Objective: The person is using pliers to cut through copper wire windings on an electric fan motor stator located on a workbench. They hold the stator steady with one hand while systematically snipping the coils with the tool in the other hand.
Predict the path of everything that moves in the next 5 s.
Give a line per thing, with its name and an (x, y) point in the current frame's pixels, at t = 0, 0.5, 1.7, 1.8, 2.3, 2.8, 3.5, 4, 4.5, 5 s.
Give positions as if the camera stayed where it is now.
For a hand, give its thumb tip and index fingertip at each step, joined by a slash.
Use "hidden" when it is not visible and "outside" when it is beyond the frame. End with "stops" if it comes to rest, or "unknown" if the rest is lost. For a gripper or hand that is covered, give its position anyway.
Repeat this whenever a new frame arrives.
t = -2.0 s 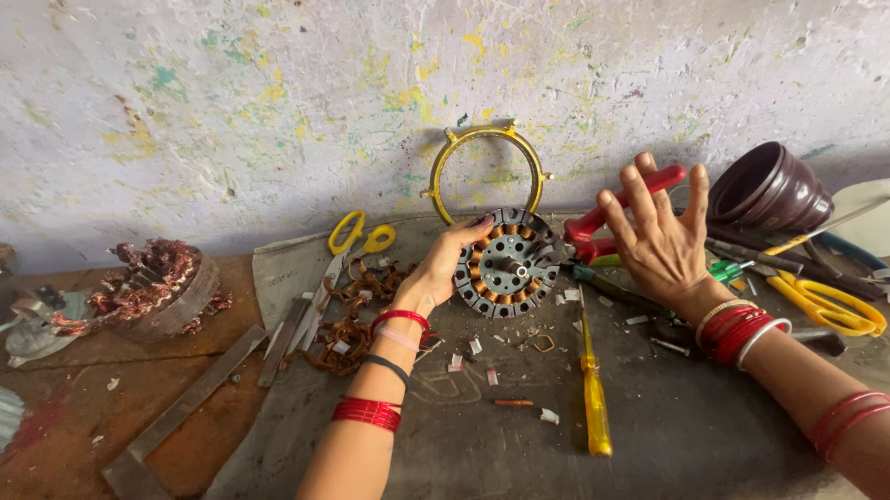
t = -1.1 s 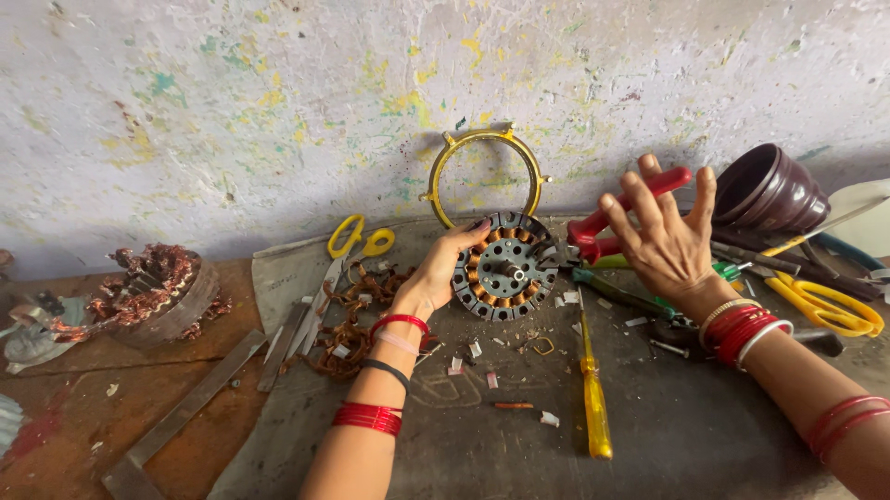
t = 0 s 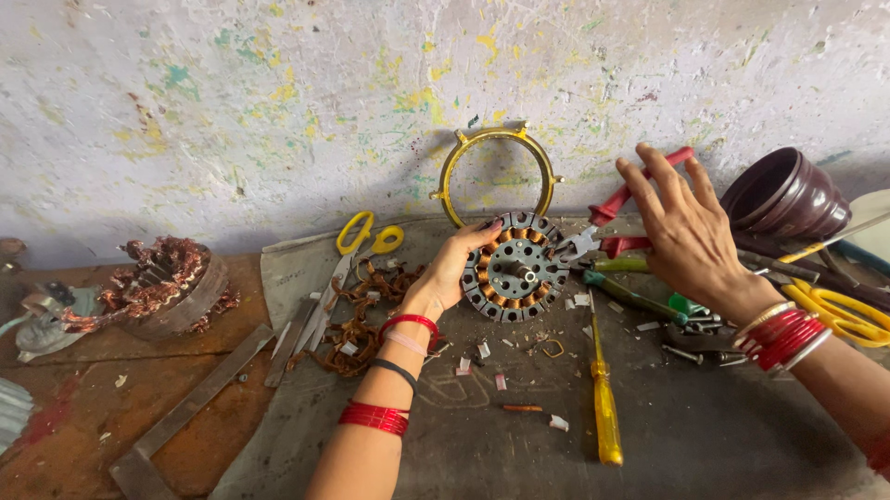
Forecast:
right hand: (646, 241)/(624, 159) (650, 208)/(611, 153) (626, 212)/(626, 193) (628, 206)/(629, 195) (625, 221)/(627, 182) (628, 211)/(622, 161) (637, 212)/(609, 158) (615, 221)/(608, 161) (641, 211)/(609, 161) (600, 221)/(598, 171)

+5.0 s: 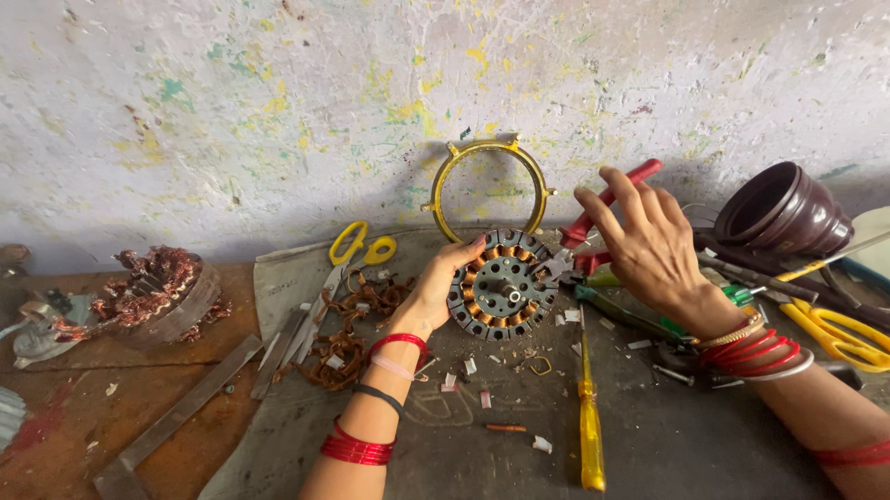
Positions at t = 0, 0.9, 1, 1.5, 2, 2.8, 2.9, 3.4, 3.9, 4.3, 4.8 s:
red-handled cutting pliers: (595, 239) (604, 250) (606, 249) (606, 248) (608, 252) (606, 257) stops
right hand: (585, 238)/(582, 189) (624, 256)/(609, 225) (623, 261)/(610, 225) (619, 267)/(619, 242) (600, 262)/(611, 228) (615, 264)/(604, 220) (603, 267)/(605, 220) (588, 271)/(591, 219) (640, 287)/(617, 247) (663, 282)/(608, 260) (603, 268)/(600, 218)

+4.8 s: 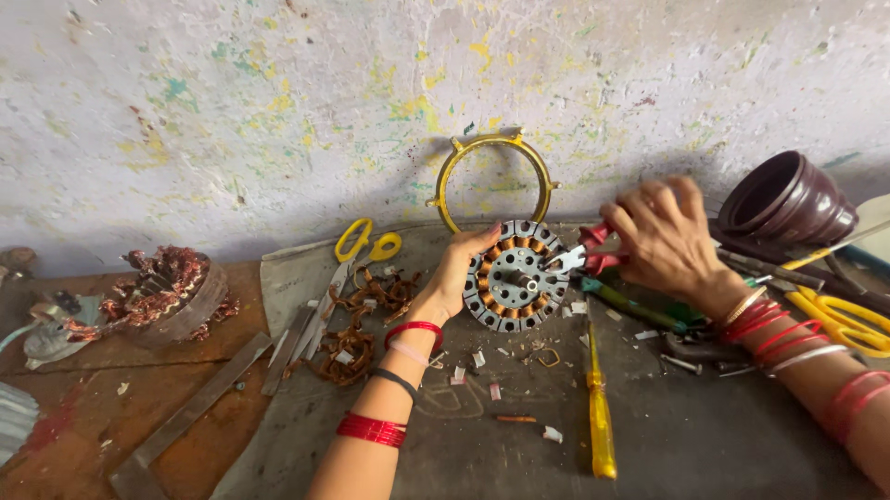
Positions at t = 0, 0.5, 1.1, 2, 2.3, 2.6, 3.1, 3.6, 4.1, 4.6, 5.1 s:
round motor stator with copper coils: (516, 275) (511, 274) (512, 273) (517, 276) (515, 276) (516, 275) (513, 272) (513, 274) (513, 271) (512, 277) (504, 289)
red-handled cutting pliers: (608, 247) (606, 238) (623, 226) (626, 220) (611, 222) (611, 222) (607, 215) (604, 218) (607, 221) (615, 235) (613, 261)
left hand: (493, 228)/(508, 231) (496, 240)/(505, 239) (503, 265)/(507, 238) (510, 267)/(511, 231) (511, 266)/(512, 229) (512, 269)/(513, 234) (511, 263)/(510, 239) (513, 264)/(511, 238) (513, 263)/(516, 240) (512, 269)/(520, 237) (510, 271)/(500, 237)
right hand: (609, 257)/(606, 208) (609, 250)/(602, 195) (629, 242)/(625, 175) (628, 242)/(628, 176) (614, 244)/(610, 184) (617, 246)/(609, 184) (621, 228)/(603, 168) (608, 230)/(605, 186) (633, 226)/(612, 205) (602, 260)/(625, 217) (616, 267)/(616, 244)

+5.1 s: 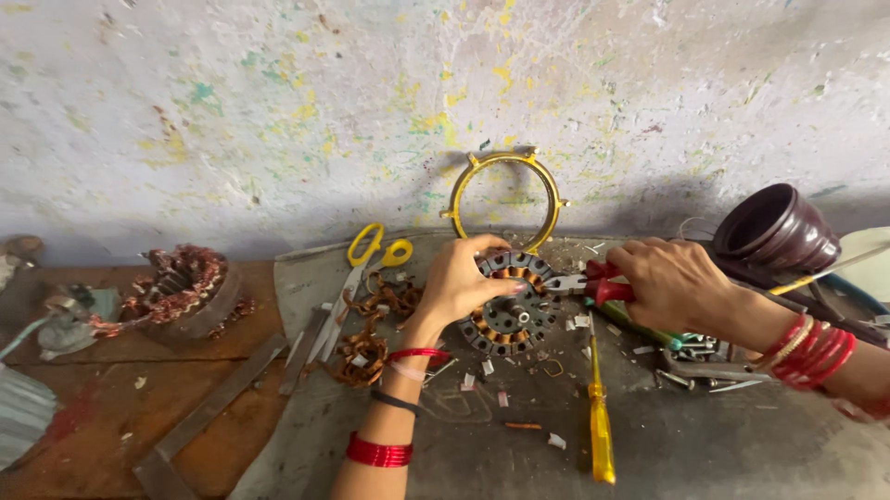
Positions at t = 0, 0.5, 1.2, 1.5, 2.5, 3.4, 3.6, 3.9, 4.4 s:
red-handled cutting pliers: (612, 281) (606, 274) (606, 270) (605, 272) (604, 272) (600, 271) (597, 268) (593, 259) (604, 269)
right hand: (614, 286)/(615, 265) (633, 288)/(593, 251) (626, 278)/(618, 258) (613, 268)/(621, 254) (627, 277)/(614, 254) (615, 283)/(597, 266) (610, 274)/(592, 258) (604, 265)/(589, 241) (625, 278)/(609, 246)

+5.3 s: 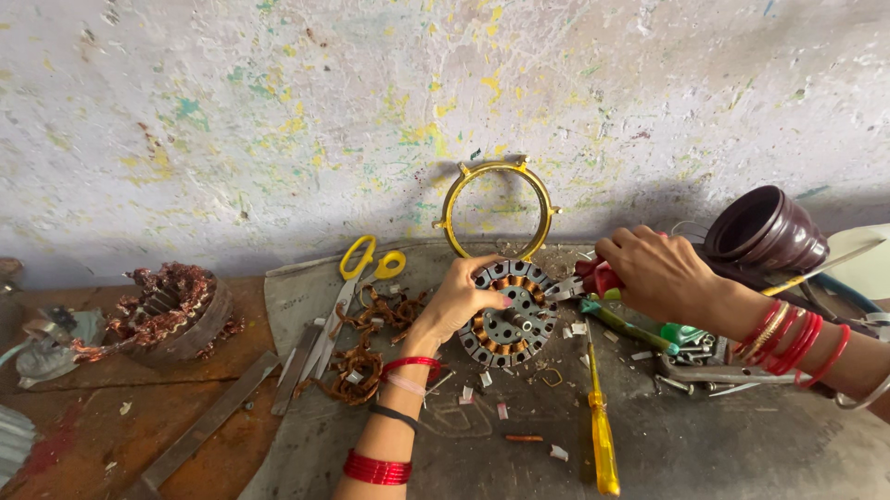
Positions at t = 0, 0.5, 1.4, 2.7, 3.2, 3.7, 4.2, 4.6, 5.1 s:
left hand: (507, 304)/(509, 261) (507, 304)/(509, 263) (508, 306)/(519, 275) (505, 307)/(510, 266) (506, 306)/(509, 266) (508, 306)/(502, 260) (509, 306)/(511, 271) (505, 309)/(508, 274) (503, 307)/(513, 279)
right hand: (624, 281)/(615, 254) (621, 284)/(615, 258) (615, 292)/(598, 271) (614, 272)/(609, 253) (618, 281)/(616, 254) (619, 276)/(614, 253) (605, 271)/(604, 249) (616, 291)/(592, 268) (598, 289)/(585, 264)

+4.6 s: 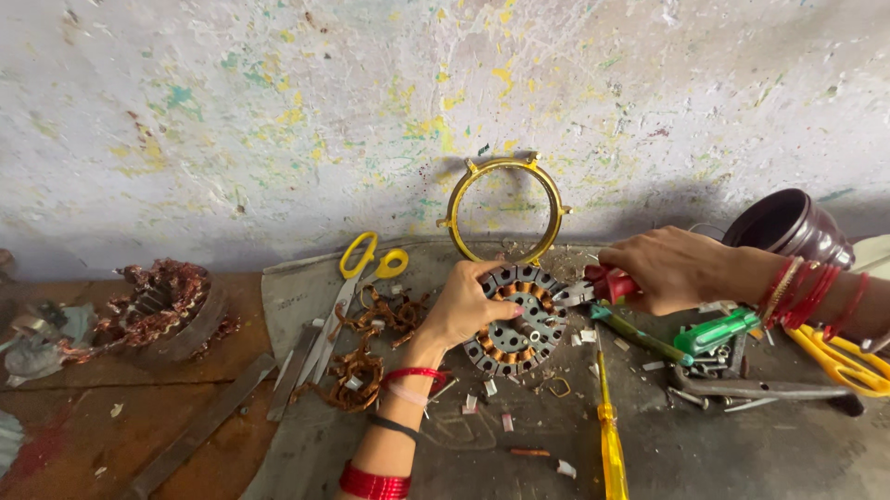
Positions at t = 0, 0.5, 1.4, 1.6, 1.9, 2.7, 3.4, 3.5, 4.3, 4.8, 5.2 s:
red-handled cutting pliers: (617, 282) (610, 282) (619, 283) (618, 283) (619, 285) (657, 259) (644, 269) (641, 273) (620, 286) (629, 302) (618, 292)
left hand: (514, 314)/(517, 278) (512, 313)/(522, 284) (519, 316)/(520, 263) (517, 315)/(512, 261) (522, 311)/(512, 263) (523, 287)/(527, 286) (525, 299)/(527, 280) (524, 299)/(528, 281) (523, 294)/(523, 285) (529, 295)/(528, 284) (531, 298)/(530, 278)
right hand: (631, 298)/(605, 273) (611, 295)/(598, 269) (623, 287)/(613, 253) (623, 294)/(613, 253) (620, 293)/(615, 251) (649, 268)/(656, 237) (641, 280)/(639, 248) (636, 283)/(635, 253) (611, 282)/(625, 254) (611, 294)/(626, 263) (608, 284)/(615, 258)

